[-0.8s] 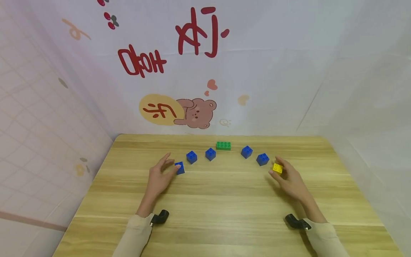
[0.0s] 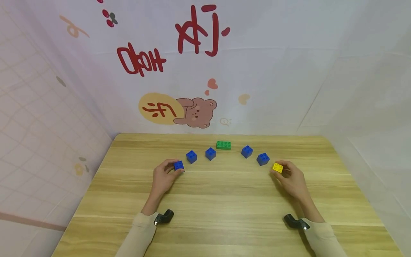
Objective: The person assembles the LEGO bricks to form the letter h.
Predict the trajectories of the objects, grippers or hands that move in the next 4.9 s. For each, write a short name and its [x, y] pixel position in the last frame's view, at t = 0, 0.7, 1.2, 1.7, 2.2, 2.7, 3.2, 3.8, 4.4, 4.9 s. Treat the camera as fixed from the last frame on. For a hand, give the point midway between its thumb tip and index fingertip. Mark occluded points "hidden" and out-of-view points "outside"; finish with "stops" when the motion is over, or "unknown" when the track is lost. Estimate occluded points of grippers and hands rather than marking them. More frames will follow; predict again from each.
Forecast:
blue square brick: [179, 166] [180, 166] [183, 167] [186, 168] [190, 169] [193, 169] [197, 169] [202, 169] [208, 170] [212, 170]
yellow square brick: [277, 168] [275, 169] [271, 169] [268, 170] [263, 170] [257, 170] [254, 169] [249, 169] [245, 170] [243, 170]
left hand: [180, 167] [181, 167] [184, 168] [188, 169] [192, 170] [194, 171] [199, 170] [203, 171] [210, 172] [214, 171]
right hand: [276, 168] [273, 170] [270, 170] [267, 171] [262, 172] [256, 171] [252, 171] [248, 172] [244, 172] [241, 172]

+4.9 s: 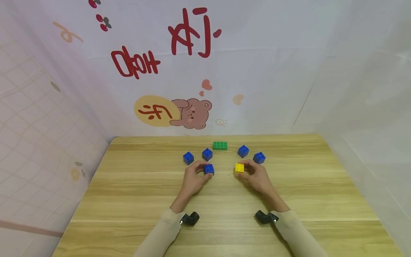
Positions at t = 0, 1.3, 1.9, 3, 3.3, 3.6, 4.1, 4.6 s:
blue square brick: [209, 169] [220, 164] [226, 160] [234, 160] stops
left hand: [211, 171] [222, 165] [228, 160] [236, 160] [235, 161] [235, 162] stops

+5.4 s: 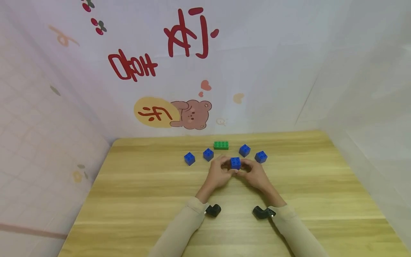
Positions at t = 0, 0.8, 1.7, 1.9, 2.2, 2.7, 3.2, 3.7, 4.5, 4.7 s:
left hand: [237, 167] [234, 169] [214, 167] [210, 164] [200, 159] [188, 155] [188, 157] [190, 158] [192, 160] [192, 161]
right hand: [236, 168] [236, 170] [243, 165] [246, 162] [251, 159] [258, 156] [261, 156] [262, 157] [258, 160] [257, 161]

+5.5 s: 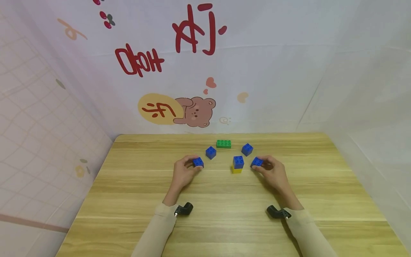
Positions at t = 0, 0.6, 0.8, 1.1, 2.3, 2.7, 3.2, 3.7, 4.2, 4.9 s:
blue square brick: [198, 163] [203, 167] [205, 169] [208, 170] [215, 176] stops
blue square brick: [257, 163] [254, 166] [253, 168] [252, 170] [245, 177] [243, 179] [236, 181] [232, 180] [227, 177] [219, 174]
left hand: [200, 163] [206, 169] [208, 171] [210, 172] [218, 179] stops
right hand: [256, 164] [253, 168] [251, 170] [250, 171] [243, 179] [241, 181] [233, 182] [230, 181] [225, 179] [217, 175]

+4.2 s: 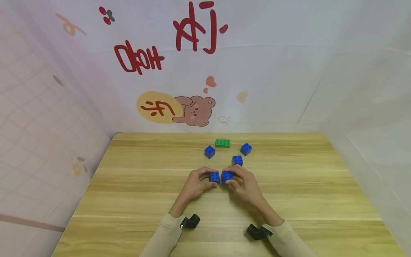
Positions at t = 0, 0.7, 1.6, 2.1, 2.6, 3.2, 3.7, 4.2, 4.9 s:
blue square brick: [227, 176] [219, 173] [216, 172] [216, 173] [215, 174] [216, 173] [215, 172] [215, 171] [217, 167]
right hand: [225, 178] [217, 174] [214, 173] [213, 174] [213, 175] [213, 174] [213, 173] [220, 164] [230, 151]

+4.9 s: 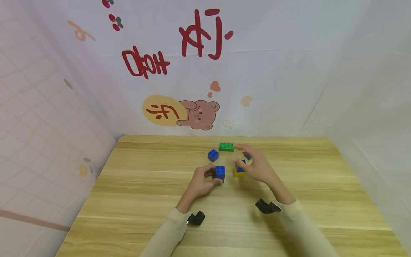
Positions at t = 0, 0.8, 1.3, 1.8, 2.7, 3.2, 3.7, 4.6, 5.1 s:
green rectangular brick: [226, 147] [226, 147] [226, 147] [226, 147] [226, 147] [227, 149] [229, 148] [235, 148] [237, 150]
left hand: [221, 178] [222, 176] [221, 176] [222, 176] [223, 173] [223, 175] [223, 174] [225, 171] [225, 171]
right hand: [233, 155] [239, 147] [237, 147] [234, 148] [229, 148] [230, 150] [232, 148] [238, 149] [240, 151]

